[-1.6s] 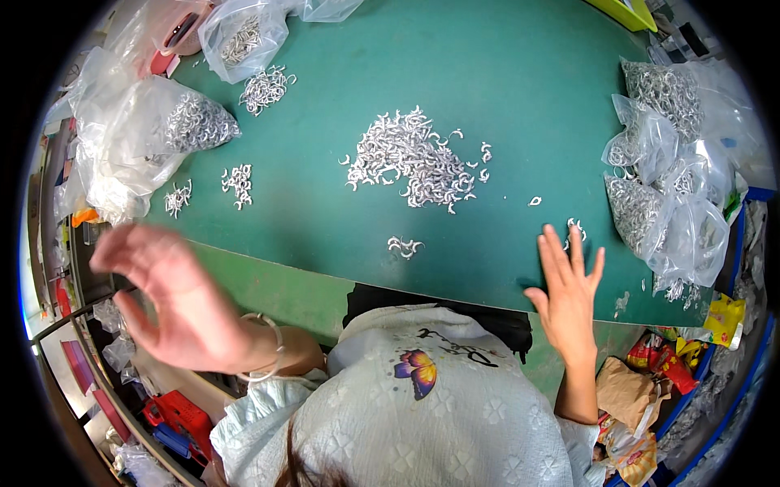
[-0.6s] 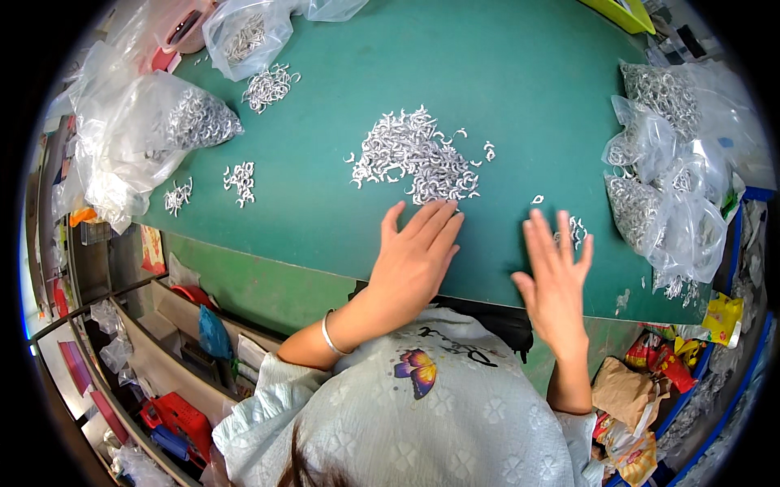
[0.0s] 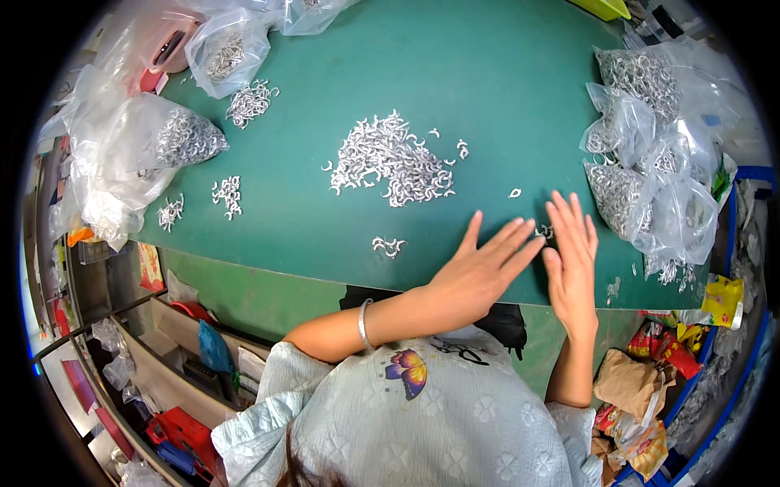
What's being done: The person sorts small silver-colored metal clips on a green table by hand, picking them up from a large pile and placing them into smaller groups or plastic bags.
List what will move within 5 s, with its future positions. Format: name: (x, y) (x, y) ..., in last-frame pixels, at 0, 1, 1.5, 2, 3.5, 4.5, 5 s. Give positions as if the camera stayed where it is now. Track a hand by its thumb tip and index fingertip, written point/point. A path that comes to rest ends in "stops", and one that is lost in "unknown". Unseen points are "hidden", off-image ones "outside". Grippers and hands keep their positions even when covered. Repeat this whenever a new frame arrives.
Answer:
handful of small silver clips: (545, 233) (555, 224) (555, 224) (555, 224) (555, 224) (529, 258) (482, 282)
left hand: (493, 280)/(531, 241) (424, 240)/(443, 199) (444, 251)/(474, 212) (426, 263)/(441, 237) (394, 254)/(403, 243) (455, 331)/(473, 327) (480, 258)/(519, 280)
right hand: (542, 247)/(548, 206) (513, 275)/(525, 233) (531, 243)/(544, 209) (457, 292)/(463, 244) (445, 281)/(446, 230) (509, 264)/(519, 215) (495, 303)/(487, 259)

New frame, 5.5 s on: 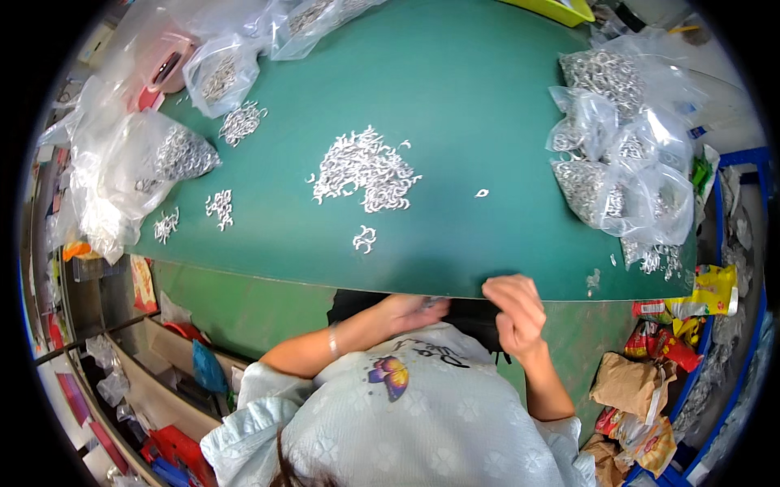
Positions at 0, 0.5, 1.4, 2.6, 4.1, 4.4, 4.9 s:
handful of small silver clips: (427, 303) (404, 312) (621, 186) hidden hidden hidden hidden
oval silver clip piece: (481, 192) (481, 192) hidden hidden (225, 193) (251, 182) hidden
left hand: (432, 285)/(440, 296) (413, 276)/(448, 290) (632, 159)/(619, 170) (384, 232)/(411, 223) (220, 196)/(221, 193) (238, 182)/(244, 179) (503, 178)/(501, 179)
right hand: (493, 310)/(487, 292) (528, 257)/(522, 245) (535, 250)/(534, 242) (442, 225)/(440, 215) (443, 214)/(436, 212) (439, 216)/(432, 214) (416, 221)/(414, 212)

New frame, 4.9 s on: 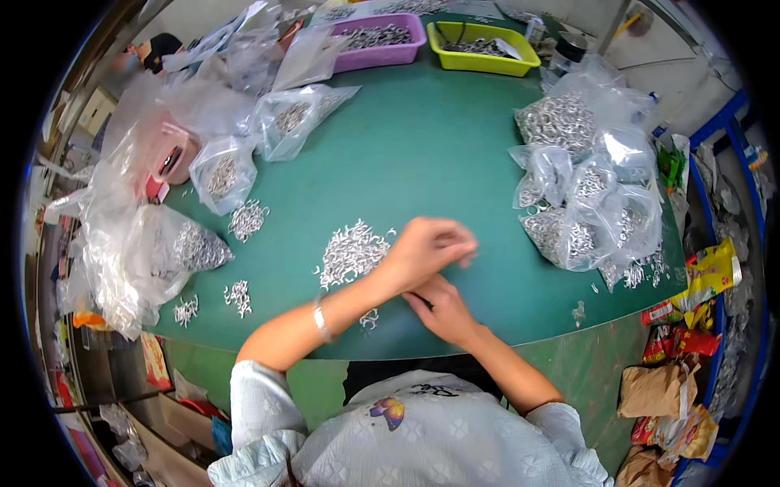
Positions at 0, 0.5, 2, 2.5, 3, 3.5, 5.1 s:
small cluster of curved silver clips: (368, 319) (368, 319) (355, 320) (352, 321) (322, 315) stops
loose batch of silver clips: hidden hidden (421, 275) (432, 262) stops
left hand: (471, 246)/(471, 247) (503, 168)/(511, 162) (377, 338)/(371, 316) (367, 352)/(358, 324) (341, 328)/(339, 316) (377, 320)/(373, 299) (341, 332)/(337, 322)
right hand: (407, 295)/(404, 289) (407, 296)/(403, 291) (426, 309)/(409, 275) (399, 332)/(379, 294) (438, 328)/(426, 294) (426, 326)/(418, 294) (412, 360)/(392, 326)

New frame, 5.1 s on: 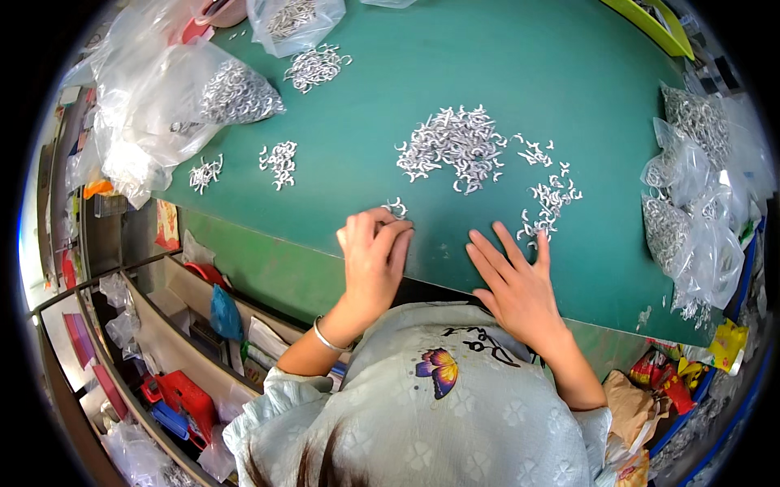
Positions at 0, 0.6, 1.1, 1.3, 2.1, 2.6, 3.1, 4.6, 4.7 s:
left hand: (408, 235)/(410, 223) (510, 249)/(522, 229) (481, 250)/(493, 228) (497, 286)/(505, 266) (487, 278)/(495, 258) (490, 281)/(504, 260) (509, 293)/(532, 274) (496, 281)/(498, 269) (493, 278)/(495, 268)
right hand: (477, 294)/(472, 247) (525, 291)/(543, 238) (514, 311)/(529, 259) (516, 310)/(529, 263) (510, 302)/(511, 269) (530, 298)/(536, 267) (551, 299)/(564, 267) (511, 263)/(508, 244) (520, 264)/(521, 244)

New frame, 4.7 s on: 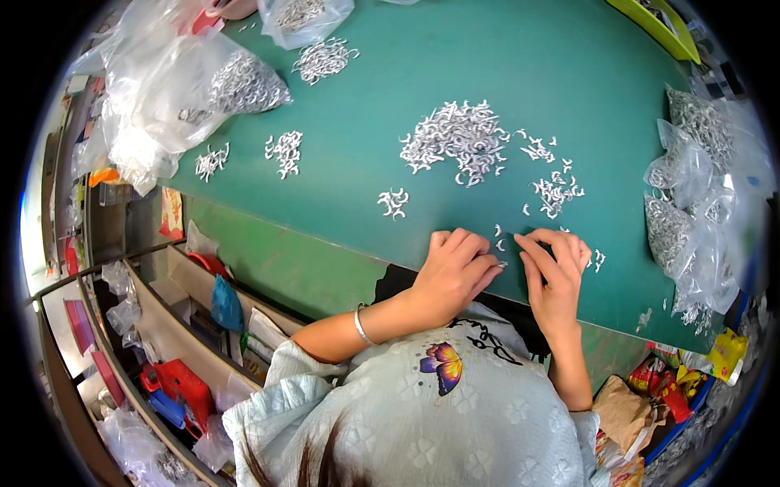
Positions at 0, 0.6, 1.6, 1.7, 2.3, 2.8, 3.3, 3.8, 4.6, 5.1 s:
loose batch of silver clips: (557, 192) (557, 192) (557, 192) (557, 192) (557, 192) (557, 192) (557, 192) (514, 179) stops
left hand: (492, 272)/(494, 262) (473, 253)/(485, 236) (464, 255)/(471, 238) (464, 256)/(470, 238) (439, 238)/(446, 224) (487, 245)/(507, 213) (486, 237)/(511, 206) (506, 237)/(527, 201) (499, 237)/(526, 207) (503, 237)/(533, 201)
right hand: (519, 259)/(520, 239) (513, 267)/(514, 257) (734, 216)/(735, 212) (730, 220)/(731, 215) (541, 260)/(545, 250) (557, 260)/(563, 236) (546, 282)/(556, 244) (553, 242)/(568, 196) (589, 265)/(606, 230) (558, 265)/(577, 227)

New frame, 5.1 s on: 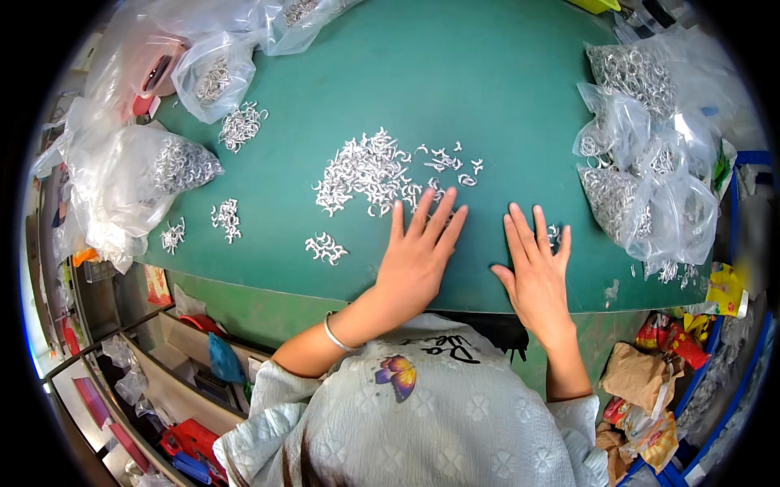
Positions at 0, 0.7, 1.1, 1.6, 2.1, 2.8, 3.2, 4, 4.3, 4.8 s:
left hand: (438, 251)/(457, 211) (437, 266)/(453, 240) (435, 261)/(450, 236) (455, 280)/(473, 260) (468, 287)/(481, 269) (396, 271)/(395, 252) (397, 278)/(402, 256) (429, 275)/(436, 253) (403, 267)/(397, 239) (388, 271)/(387, 256)
right hand: (501, 265)/(512, 223) (478, 303)/(481, 250) (495, 263)/(500, 212) (492, 274)/(487, 241) (491, 287)/(488, 255) (515, 268)/(532, 223) (448, 304)/(448, 248) (457, 280)/(449, 241) (455, 264)/(443, 230) (431, 279)/(421, 261)

